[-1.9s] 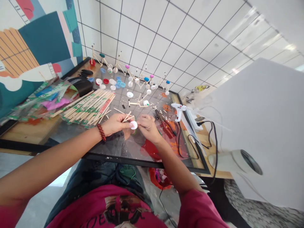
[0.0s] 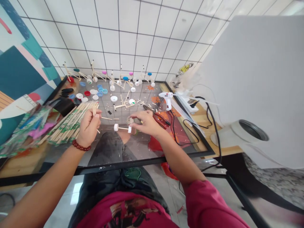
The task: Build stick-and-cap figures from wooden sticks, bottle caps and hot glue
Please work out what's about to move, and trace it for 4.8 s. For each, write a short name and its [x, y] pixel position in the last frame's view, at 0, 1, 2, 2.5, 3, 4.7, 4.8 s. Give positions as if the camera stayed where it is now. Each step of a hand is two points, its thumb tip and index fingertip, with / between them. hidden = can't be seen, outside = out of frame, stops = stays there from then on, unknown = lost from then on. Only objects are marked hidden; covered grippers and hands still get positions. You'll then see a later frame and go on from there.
white hot glue gun: [167, 98] [166, 97] [154, 102] [155, 102] [164, 98] stops
short wooden stick: [96, 110] [103, 112] [123, 130] [93, 111] [95, 110] [101, 115] [106, 117]
short wooden stick: [94, 110] [97, 111] [117, 129] [87, 112] [89, 112] [91, 113] [103, 122]
left hand: [100, 112]/[100, 113] [108, 119]/[104, 116] [124, 134]/[122, 141] [101, 118]/[98, 120] [101, 117]/[99, 118] [108, 122]/[106, 124] [114, 124]/[112, 123]
right hand: [130, 125]/[129, 119] [164, 101]/[171, 102] [123, 135]/[122, 130] [158, 106]/[156, 104] [163, 102]/[162, 104] [128, 114]/[123, 119] [127, 117]/[121, 122]

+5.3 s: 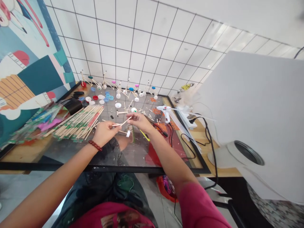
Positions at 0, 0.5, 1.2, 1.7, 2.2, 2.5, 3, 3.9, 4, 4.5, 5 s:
white hot glue gun: [165, 111] [165, 111] [165, 111] [165, 111] [165, 111] [165, 111] [165, 111] [165, 111] [165, 111] [164, 111] [151, 110]
short wooden stick: [116, 125] [108, 123] [114, 123] [117, 124] [116, 120] [115, 120] [109, 111] [112, 116] [108, 115] [106, 115] [115, 122]
left hand: [121, 127]/[119, 129] [115, 129]/[111, 124] [117, 131]/[115, 124] [116, 128]/[117, 124] [115, 128]/[116, 121] [112, 129]/[115, 121] [108, 116]/[110, 117] [110, 120]/[112, 120] [109, 118]/[112, 119] [110, 120]/[110, 119] [115, 128]/[114, 123]

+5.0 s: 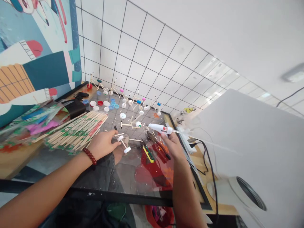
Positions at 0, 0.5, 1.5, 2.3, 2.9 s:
white hot glue gun: [161, 129] [142, 137] [140, 136] stops
right hand: [161, 133]/[158, 130] [144, 141]/[141, 141] [142, 140]/[141, 139] [141, 140]/[139, 139] [141, 141]/[137, 141]

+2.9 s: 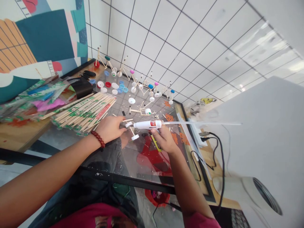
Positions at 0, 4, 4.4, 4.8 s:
white hot glue gun: [149, 125] [184, 123] stops
right hand: [151, 129]/[146, 128] [141, 126]/[137, 127] stops

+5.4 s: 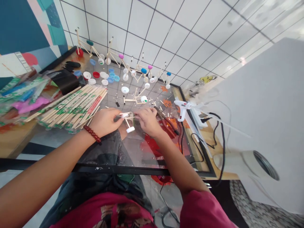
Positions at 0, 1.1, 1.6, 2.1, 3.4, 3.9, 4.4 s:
short wooden stick: [125, 113] [123, 114] [119, 107] hidden [119, 114] [112, 108] [108, 111]
left hand: [122, 118]/[121, 117] [123, 118]/[122, 115] [117, 113]/[119, 107] unknown
right hand: [137, 116]/[132, 115] [136, 117]/[129, 117] [139, 115]/[134, 112] [178, 125]/[173, 125] [147, 124]/[137, 119] [153, 120]/[146, 118] [178, 112]/[183, 113]

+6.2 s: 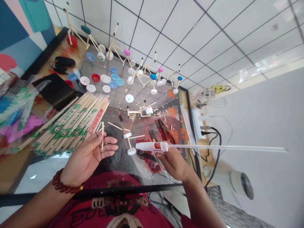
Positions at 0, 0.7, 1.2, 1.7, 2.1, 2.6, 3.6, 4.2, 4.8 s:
white hot glue gun: [153, 146] [154, 148] [152, 148] [156, 150] [159, 151] [162, 154] [185, 114] [187, 116] [187, 116]
short wooden stick: [103, 136] [102, 136] [102, 136] [102, 136] [102, 136] [103, 136] [109, 134] [124, 160] [137, 144]
left hand: [106, 137]/[106, 136] [106, 137]/[105, 136] [106, 137]/[106, 136] [106, 137]/[106, 135] [106, 137]/[106, 135] [107, 137]/[106, 135] [117, 141]/[110, 139] [131, 162]/[130, 161] [128, 157]/[124, 134]
right hand: [156, 153]/[152, 151] [157, 154]/[153, 154] [156, 154]/[151, 153] [158, 155]/[153, 154] [160, 158]/[152, 153] [164, 159]/[156, 153] [181, 115]/[180, 113] [138, 157]/[129, 157] [150, 141]/[143, 142]

